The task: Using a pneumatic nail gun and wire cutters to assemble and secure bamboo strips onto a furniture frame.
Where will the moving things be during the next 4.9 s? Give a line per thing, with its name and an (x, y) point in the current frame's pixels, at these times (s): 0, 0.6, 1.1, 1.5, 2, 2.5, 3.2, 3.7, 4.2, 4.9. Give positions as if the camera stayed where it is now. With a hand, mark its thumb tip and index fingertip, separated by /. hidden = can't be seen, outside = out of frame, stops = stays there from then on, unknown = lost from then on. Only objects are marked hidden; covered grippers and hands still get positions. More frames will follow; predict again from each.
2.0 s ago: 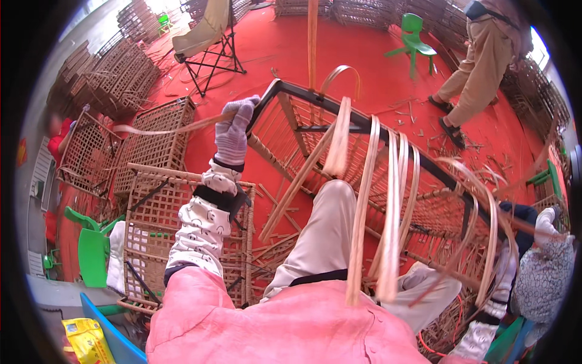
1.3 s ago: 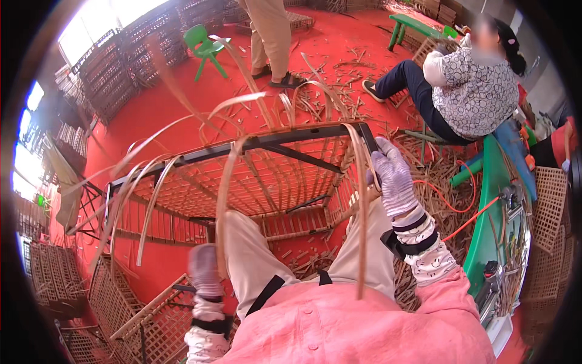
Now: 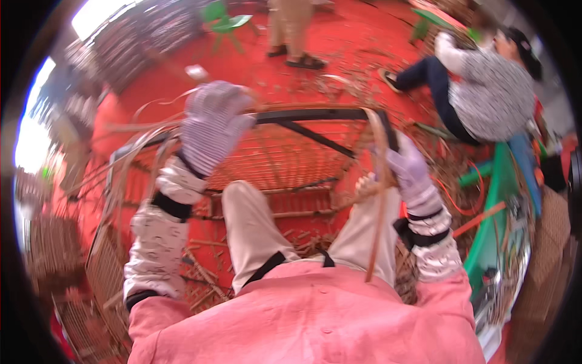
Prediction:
black metal furniture frame woven with bamboo strips: (268, 164) (217, 159) (172, 145) (178, 124) (224, 95) (242, 96) (232, 119) (264, 160) (263, 167) (250, 172)
left hand: (249, 120)/(246, 106) (108, 165)/(110, 166) (109, 230)/(108, 226) (125, 166)/(133, 169) (219, 75)/(234, 75) (287, 135)/(296, 131) (223, 192)/(223, 190) (232, 159)/(214, 136) (225, 153)/(222, 143) (257, 161)/(241, 137)
right hand: (385, 146)/(383, 131) (392, 146)/(400, 138) (308, 63)/(316, 49) (308, 175)/(316, 155) (319, 172)/(321, 156) (294, 124)/(283, 119) (308, 116)/(302, 122) (390, 130)/(388, 136) (394, 135)/(385, 140) (393, 137)/(386, 148)

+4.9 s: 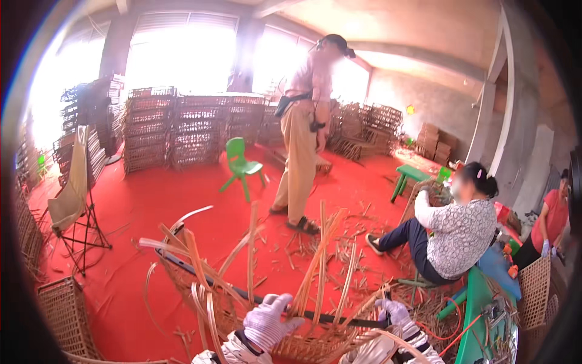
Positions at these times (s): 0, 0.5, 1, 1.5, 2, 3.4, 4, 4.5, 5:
black metal furniture frame woven with bamboo strips: (282, 323) (278, 309) (275, 321) (275, 324) (283, 327) (315, 327) (321, 328) (334, 323) (313, 318)
left hand: (300, 317)/(289, 300) (258, 293)/(247, 294) (287, 302)/(287, 304) (323, 319)/(313, 306) (264, 310)/(258, 315) (314, 299)/(308, 307) (342, 326)/(342, 319) (380, 317)/(366, 302) (388, 328)/(371, 321)
right hand: (383, 298)/(378, 306) (385, 295)/(381, 299) (381, 298)/(377, 303) (378, 298)/(376, 307) (379, 298)/(376, 304) (379, 335)/(387, 314) (385, 292)/(376, 298) (415, 278)/(407, 285) (428, 292)/(426, 304)

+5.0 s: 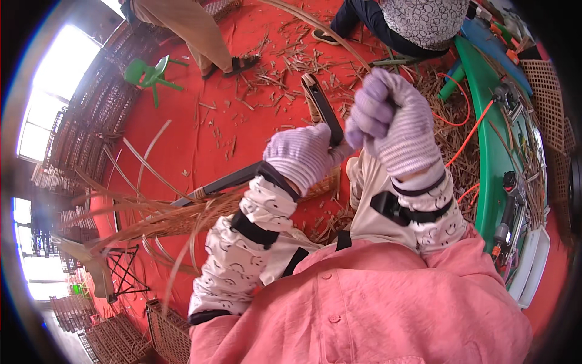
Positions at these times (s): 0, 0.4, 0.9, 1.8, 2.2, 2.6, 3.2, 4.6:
black metal furniture frame woven with bamboo strips: (227, 191) (234, 193) (184, 204) (184, 203) (185, 189) (188, 179) (218, 167) (229, 189)
left hand: (350, 148)/(320, 147) (313, 126)/(284, 125) (65, 260)/(67, 253) (50, 272)/(51, 253) (50, 227)/(49, 209) (61, 218)/(58, 207) (141, 165)/(146, 169) (333, 148)/(310, 141)
right hand: (379, 71)/(384, 96) outside/(303, 28) (317, 162)/(313, 172) (297, 171)/(297, 181) (307, 170)/(304, 181) (315, 174)/(311, 183) (321, 178)/(316, 186) (331, 166)/(326, 175)

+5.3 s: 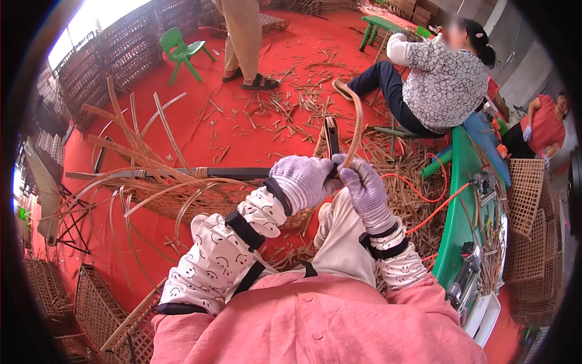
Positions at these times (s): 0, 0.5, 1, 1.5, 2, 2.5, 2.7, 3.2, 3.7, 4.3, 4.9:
black metal furniture frame woven with bamboo strips: (223, 187) (227, 182) (234, 203) (246, 207) (240, 208) (216, 209) (207, 201) (208, 207) (207, 211) (230, 201) (207, 196)
left hand: (339, 184)/(321, 178) (337, 189)/(322, 180) (338, 240)/(328, 222) (329, 254)/(331, 235) (323, 252)/(326, 234) (247, 295)/(233, 267) (228, 285)/(221, 249) (206, 296)/(202, 280) (234, 294)/(230, 288) (286, 262)/(267, 230) (307, 250)/(288, 226)
right hand: (341, 172)/(341, 163) (347, 165)/(350, 153) (332, 160)/(328, 161) (346, 169)/(329, 164) (346, 173)/(336, 168) (273, 215)/(268, 196) (252, 218)/(243, 201) (244, 234)/(231, 219) (249, 246)/(237, 228) (295, 196)/(283, 184) (349, 169)/(323, 165)

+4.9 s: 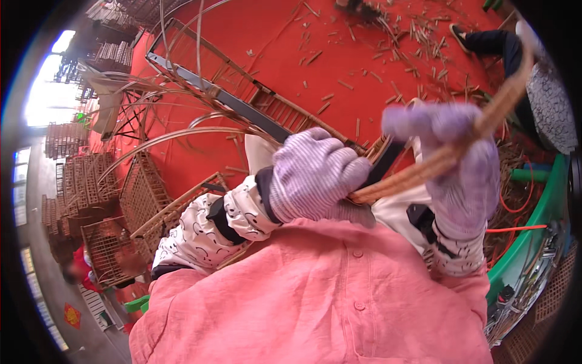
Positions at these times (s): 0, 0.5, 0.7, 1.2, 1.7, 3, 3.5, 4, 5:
black metal furniture frame woven with bamboo strips: (255, 105) (230, 90) (242, 56) (236, 66) (372, 139) (271, 110) (268, 109) (276, 117) (399, 157)
left hand: (364, 214)/(354, 174) (396, 178)/(377, 144) (430, 144)/(416, 113) (410, 143)/(383, 111) (421, 110)/(412, 96) (427, 177)/(411, 150) (423, 190)/(398, 160) (460, 131)/(440, 136) (421, 119)/(408, 131)
right hand: (475, 149)/(436, 116) (501, 133)/(465, 146) (544, 108)/(517, 115) (471, 88)/(457, 85) (470, 66)/(453, 55) unknown

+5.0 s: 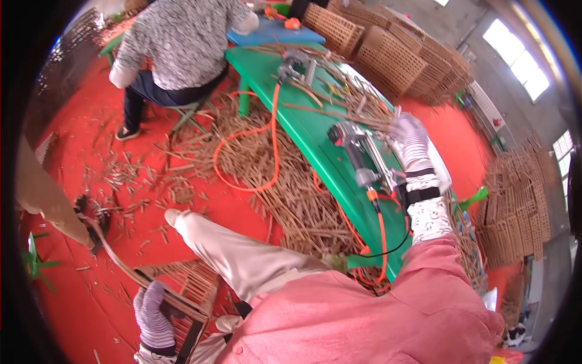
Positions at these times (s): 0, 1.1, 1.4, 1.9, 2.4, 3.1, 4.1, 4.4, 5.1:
black metal furniture frame woven with bamboo strips: (182, 300) (184, 310) (181, 348) outside (179, 361) (184, 357) (185, 354) (188, 340) (184, 307)
grey pneumatic nail gun: (357, 153) (357, 153) (357, 153) (341, 120) (258, 225) (222, 265) (259, 217) (347, 148) (341, 128)
left hand: (153, 281)/(164, 287) (157, 297)/(168, 301) (169, 280)/(182, 284) (171, 279)/(183, 287) (164, 277)/(182, 284) (168, 271)/(185, 281) (159, 266)/(181, 275) (157, 281)/(148, 262) (143, 304)/(145, 291)
right hand: (398, 121)/(397, 120) (401, 174)/(404, 166) (357, 157)/(365, 139) (354, 123)/(349, 115) (291, 262)/(287, 252) (264, 310)/(255, 296) (269, 251)/(267, 243) (338, 158)/(339, 155) (407, 209)/(402, 182)

